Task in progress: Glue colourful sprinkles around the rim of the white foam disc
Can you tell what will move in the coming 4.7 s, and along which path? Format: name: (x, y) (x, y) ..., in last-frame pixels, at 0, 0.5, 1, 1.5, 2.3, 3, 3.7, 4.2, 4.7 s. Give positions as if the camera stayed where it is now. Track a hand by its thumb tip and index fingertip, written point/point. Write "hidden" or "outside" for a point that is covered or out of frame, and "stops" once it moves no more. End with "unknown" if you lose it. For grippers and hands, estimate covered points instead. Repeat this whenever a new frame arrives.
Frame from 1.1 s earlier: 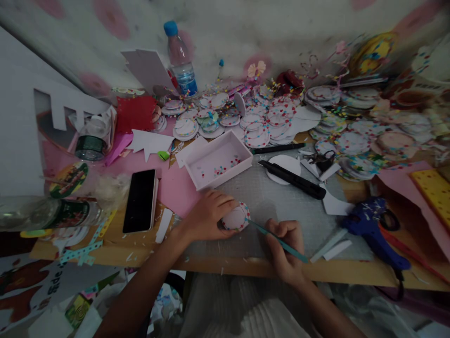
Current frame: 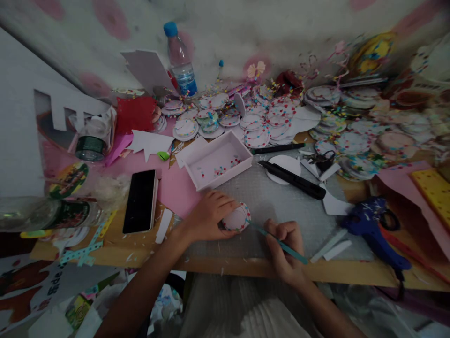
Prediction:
teal tweezers: (280, 243) (285, 243) (298, 236) (298, 212) (263, 209) (262, 215) (254, 226) (336, 226) (347, 202)
pale pink box of sprinkles: (217, 161) (217, 161) (217, 161) (217, 161) (217, 161) (217, 161) (217, 161) (217, 161) (224, 170)
left hand: (242, 233)/(243, 207) (240, 233)/(243, 206) (226, 242)/(228, 199) (212, 214)/(215, 213) (227, 211)/(224, 215) (229, 210)/(226, 216) (230, 211)/(228, 216) (203, 198)/(198, 183) (197, 202)/(211, 194)
right hand: (270, 233)/(280, 242) (273, 233)/(282, 240) (297, 221)/(284, 232) (298, 191)/(275, 212) (244, 210)/(249, 221) (244, 217)/(251, 229) (242, 217)/(247, 232) (348, 194)/(310, 198) (323, 193)/(320, 192)

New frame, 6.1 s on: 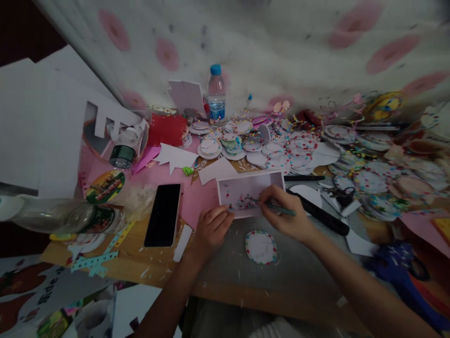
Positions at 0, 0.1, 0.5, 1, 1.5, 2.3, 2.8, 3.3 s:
teal tweezers: (276, 207) (282, 204) (331, 230) (368, 307) (354, 305) (337, 296) (370, 297) (277, 280)
pale pink box of sprinkles: (251, 194) (250, 193) (247, 186) stops
left hand: (226, 222)/(238, 216) (225, 221)/(237, 214) (230, 213)/(235, 200) (275, 276)/(283, 271) (285, 275)/(293, 281) (270, 270)/(278, 276) (261, 258)/(256, 250) (283, 264)/(273, 292)
right hand: (263, 204)/(263, 205) (267, 201)/(271, 200) (304, 218)/(317, 216) (337, 288)/(352, 292) (327, 288)/(341, 293) (310, 281)/(328, 290) (344, 276)/(366, 297) (292, 304)/(279, 310)

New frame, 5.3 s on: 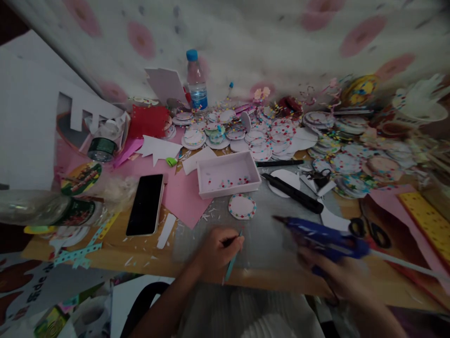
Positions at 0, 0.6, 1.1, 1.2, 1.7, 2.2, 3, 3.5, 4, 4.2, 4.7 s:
teal tweezers: (233, 257) (231, 256) (230, 255) (231, 255) (231, 255) (231, 255) (230, 255) (231, 258) (249, 271) (266, 269) (283, 251)
blue hot glue gun: hidden (290, 240) (288, 240) (287, 240) (287, 240) (287, 240) (287, 240) (320, 239) (358, 239) stops
left hand: (242, 237)/(234, 255) (241, 237)/(232, 254) (240, 237)/(230, 254) (240, 238)/(231, 254) (240, 237)/(230, 253) (240, 237)/(229, 253) (240, 237)/(229, 254) (238, 232)/(236, 253) (248, 234)/(253, 256) (262, 236)/(264, 257) (255, 221)/(260, 242)

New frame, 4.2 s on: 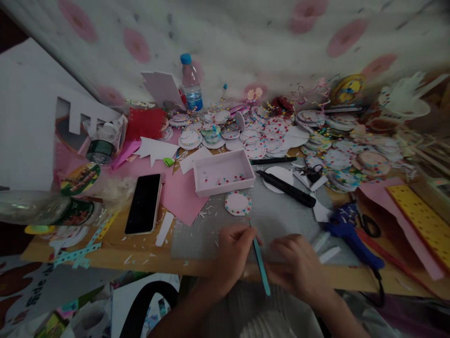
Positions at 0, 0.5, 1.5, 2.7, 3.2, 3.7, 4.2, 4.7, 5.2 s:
teal tweezers: (259, 260) (276, 243) (274, 235) (273, 231) (273, 230) (270, 236) (269, 235) (302, 233) (257, 189)
left hand: (256, 229)/(258, 249) (250, 215)/(255, 236) (245, 209)/(241, 217) (246, 210)/(241, 218) (246, 210)/(240, 219) (246, 211)/(240, 221) (248, 212)/(242, 221) (245, 214)/(244, 222) (205, 211)/(205, 200)
right hand: (269, 257)/(268, 250) (263, 227)/(270, 241) (261, 222)/(269, 228) (264, 220)/(270, 226) (263, 219)/(270, 226) (258, 224)/(268, 233) (257, 224)/(266, 233) (288, 218)/(297, 220) (246, 186)/(243, 181)

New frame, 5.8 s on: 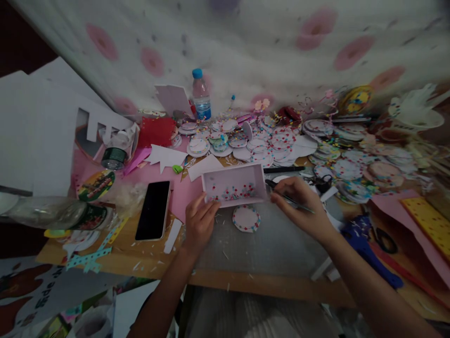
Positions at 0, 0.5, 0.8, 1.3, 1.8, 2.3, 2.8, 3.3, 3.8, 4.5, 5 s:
teal tweezers: (290, 201) (283, 188) (281, 188) (267, 189) (250, 191) (228, 191) (275, 188) (292, 232) (298, 239) (256, 246) (252, 253)
left hand: (212, 210)/(222, 204) (212, 210)/(222, 203) (213, 210)/(222, 203) (212, 210)/(222, 203) (211, 211)/(222, 203) (212, 210)/(222, 204) (216, 201)/(220, 191) (242, 230)/(248, 235) (249, 236)/(256, 241) (252, 234)/(260, 254) (249, 236)/(258, 251)
right hand: (272, 197)/(276, 191) (268, 188)/(269, 183) (265, 187)/(270, 184) (253, 191)/(253, 186) (240, 193)/(244, 193) (226, 194)/(225, 194) (257, 187)/(278, 189) (281, 232)/(305, 235) (288, 240)/(310, 241) (268, 267)/(258, 267) (255, 261)/(263, 287)

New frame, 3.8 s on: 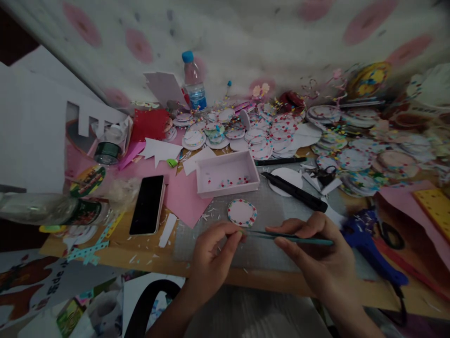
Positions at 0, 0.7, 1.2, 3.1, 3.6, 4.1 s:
teal tweezers: (290, 238) (246, 243) (242, 250) (230, 255) stops
blue hot glue gun: (366, 238) (366, 238) (366, 238) (285, 238) stops
left hand: (238, 233)/(246, 238) (242, 231)/(250, 251) (239, 233)/(249, 248) (241, 239)/(232, 258) stops
right hand: (279, 238)/(303, 240) (259, 264)/(246, 265) (246, 258)/(253, 284) (281, 248)/(284, 256) stops

